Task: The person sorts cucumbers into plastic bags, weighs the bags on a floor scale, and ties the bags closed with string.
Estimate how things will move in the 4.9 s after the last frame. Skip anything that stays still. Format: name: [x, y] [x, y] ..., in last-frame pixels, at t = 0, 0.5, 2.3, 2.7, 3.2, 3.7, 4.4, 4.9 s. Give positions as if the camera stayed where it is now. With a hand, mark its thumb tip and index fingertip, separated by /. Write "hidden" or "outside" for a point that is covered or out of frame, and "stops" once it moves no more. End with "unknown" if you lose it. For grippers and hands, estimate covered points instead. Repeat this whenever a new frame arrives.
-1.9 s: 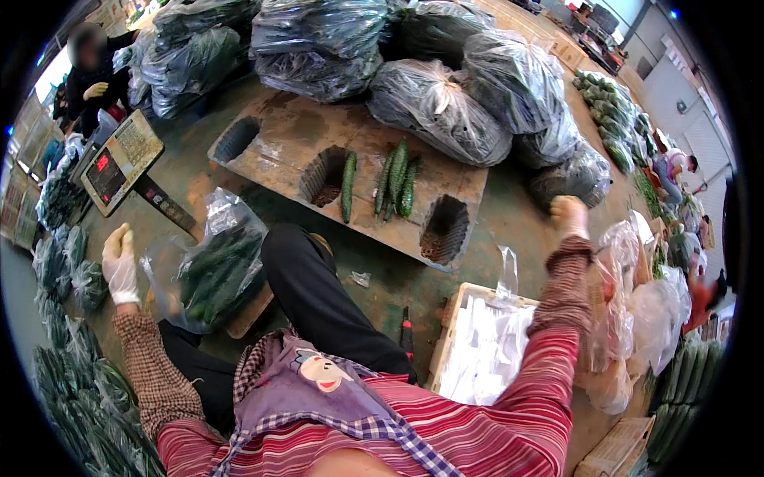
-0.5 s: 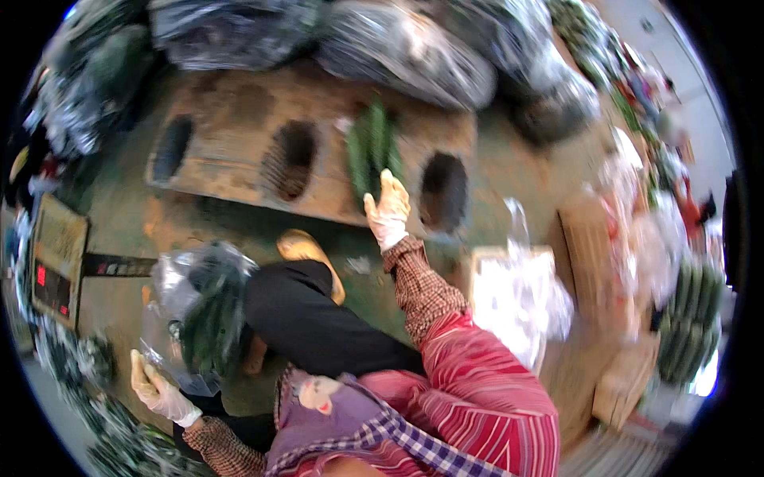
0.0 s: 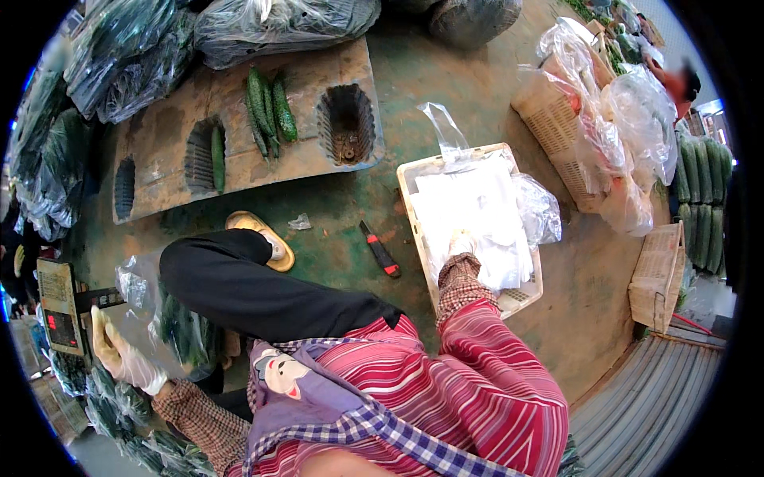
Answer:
clear plastic bag: [472, 215] [445, 209] [173, 411] [181, 399] [133, 381] [53, 384] [156, 317] [155, 314]
green cucumber: [217, 157] [217, 157] [217, 157] [217, 157] [217, 157] [217, 157] [217, 157] [206, 109]
left hand: [107, 326]/[96, 313] [332, 235]/[333, 212] [155, 423]/[149, 414] [145, 380]/[144, 370] [114, 439]/[114, 437] unknown
right hand: [457, 226]/[457, 231] [472, 178]/[461, 184] [118, 329]/[132, 342] [149, 381]/[145, 370] [124, 253]/[112, 220] [28, 307]/[22, 300] [221, 146]/[226, 146] [243, 133]/[245, 114]

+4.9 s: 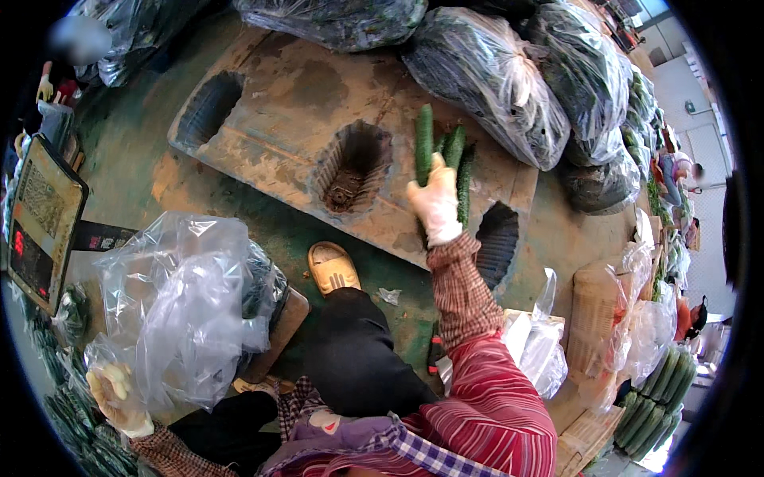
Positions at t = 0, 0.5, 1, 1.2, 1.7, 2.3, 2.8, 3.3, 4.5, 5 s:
clear plastic bag: [179, 304] [197, 288] [157, 310] [160, 292] [200, 294] [193, 307] [194, 311] [199, 303] [155, 262] [172, 413]
green cucumber: [424, 145] [455, 164] [77, 302] [195, 328] [176, 300] [176, 300] [176, 300] [176, 300] hidden hidden
bunch of green cucumbers: [457, 173] [457, 173] [457, 173] [457, 173] [457, 173] [457, 173] [453, 185] [458, 192] hidden hidden
left hand: [92, 382]/[98, 369] [84, 404]/[79, 386] unknown
right hand: [411, 183]/[424, 165] [438, 174]/[433, 170] [141, 450]/[90, 409] [200, 342]/[183, 332] [171, 327]/[155, 294] [420, 197]/[475, 172] [447, 207]/[489, 185] [447, 204]/[463, 194] [55, 257]/[37, 250] [131, 430]/[117, 431]

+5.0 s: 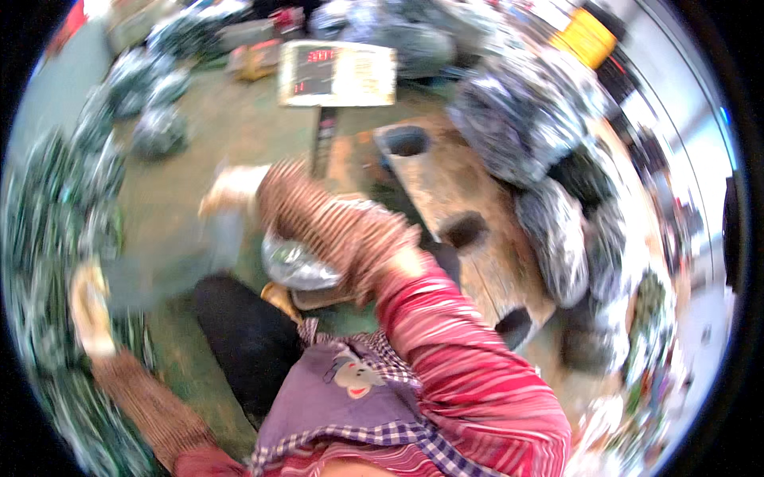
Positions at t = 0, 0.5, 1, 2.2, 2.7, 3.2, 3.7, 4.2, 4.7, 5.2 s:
clear plastic bag: [167, 272] [187, 293] stops
large knotted sack of cucumbers: [571, 86] [571, 86] [571, 86] [571, 86] [571, 86] [571, 86] [571, 86] [555, 90] [548, 100] [564, 77]
left hand: [75, 281]/[82, 267] [148, 262]/[148, 253] [337, 210]/[340, 210] [473, 192]/[480, 204] [508, 190]/[501, 207] [471, 130]/[472, 140] [533, 105]/[527, 110] [526, 96]/[499, 75] stops
right hand: [222, 207]/[200, 193] [493, 286]/[491, 274] [498, 233]/[486, 224] [532, 360]/[527, 355] [531, 366]/[529, 370] [587, 254]/[584, 255] [616, 140]/[611, 140] [584, 83]/[583, 92] [578, 92]/[579, 98] [595, 84]/[595, 84]

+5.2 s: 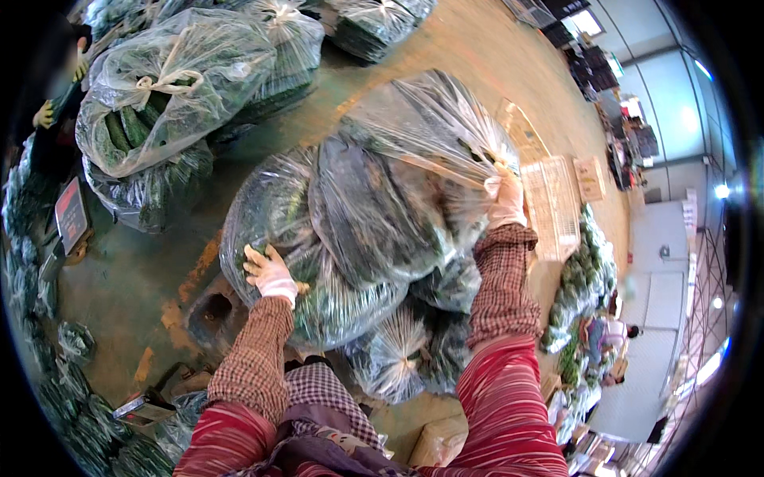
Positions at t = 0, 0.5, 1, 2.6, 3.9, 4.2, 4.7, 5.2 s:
large knotted sack of cucumbers: [406, 179] [413, 298] [427, 343] [421, 401] [339, 421] [334, 428] [335, 418] [328, 412]
left hand: [305, 287]/[263, 246] [299, 294]/[260, 249] [268, 298]/[242, 248] [196, 473]/[189, 464] [320, 421]/[303, 400] [331, 442]/[321, 424] [312, 447]/[316, 457] [321, 446]/[329, 448]
right hand: [495, 163]/[497, 159] [463, 372]/[471, 347] [415, 446]/[410, 439] [406, 426]/[404, 435] [369, 471]/[365, 471] [363, 463]/[359, 464] [351, 464]/[354, 458] [342, 465]/[343, 460]

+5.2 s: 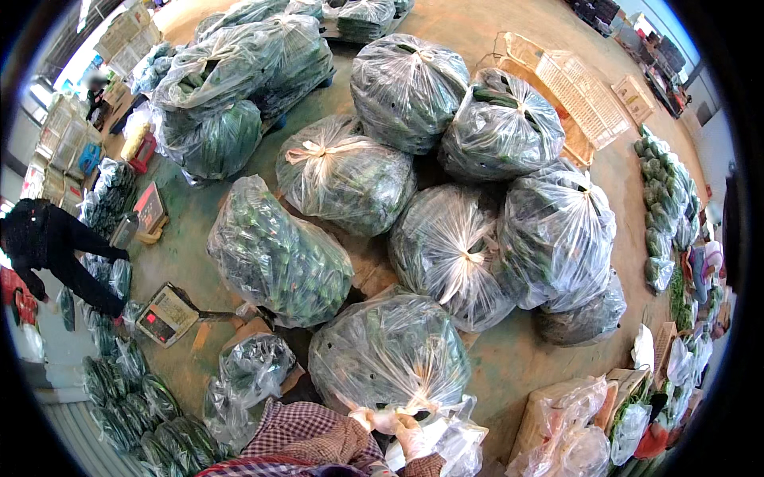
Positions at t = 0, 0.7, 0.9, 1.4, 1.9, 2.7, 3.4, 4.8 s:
large knotted sack of cucumbers: [389, 354] [387, 352] [386, 355] [399, 361] [408, 358] [414, 360] [416, 364] [405, 365]
large knotted sack of cucumbers: [279, 253] [279, 253] [279, 253] [279, 253] [279, 253] [279, 252] [280, 256] [306, 262]
left hand: [380, 406]/[390, 411] [358, 400]/[366, 402] [356, 398]/[365, 400] [370, 398]/[374, 395] [394, 364]/[394, 356] [255, 327]/[252, 324] [254, 302]/[259, 305] [286, 314]/[284, 318]
right hand: [396, 421]/[399, 415] [391, 418]/[396, 417] [394, 429]/[400, 430] [394, 434]/[397, 438] [395, 387]/[400, 388] [423, 405]/[426, 402] [406, 414]/[417, 412] [406, 379]/[419, 385]

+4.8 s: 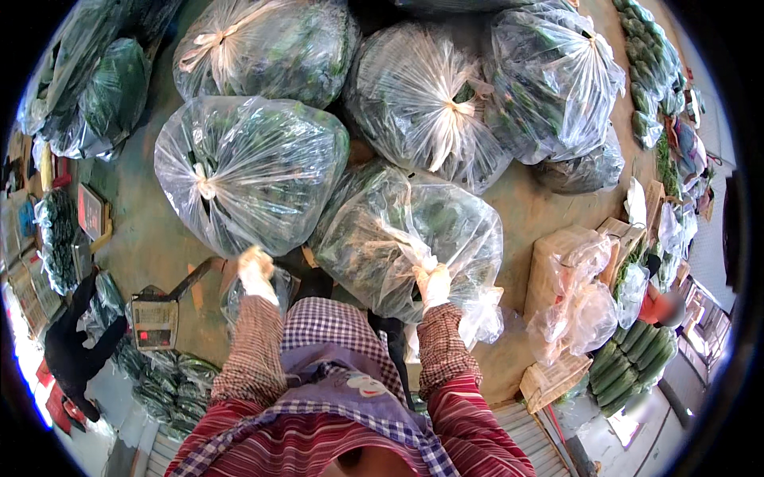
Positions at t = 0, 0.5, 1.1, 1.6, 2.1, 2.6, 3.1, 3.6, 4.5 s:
large knotted sack of cucumbers: [406, 242] [408, 239] [405, 229] [424, 218] [399, 247] [411, 250] stops
red and black utility knife: hidden hidden hidden hidden hidden [391, 275] [391, 275] [401, 297] [475, 274]
left hand: [259, 248]/[258, 253] [304, 283]/[308, 275] [346, 328]/[348, 319] [306, 344]/[310, 341] [280, 359]/[284, 349] [304, 391]/[304, 377] [281, 388]/[283, 377] [273, 372]/[276, 361] [429, 303]/[440, 300]
right hand: [414, 268]/[430, 268] [424, 248]/[429, 248] [415, 251]/[433, 245] [438, 241]/[458, 234] [436, 320]/[445, 316] [460, 306]/[461, 303] [389, 296]/[401, 287] [397, 301]/[396, 296] [474, 285]/[476, 280]

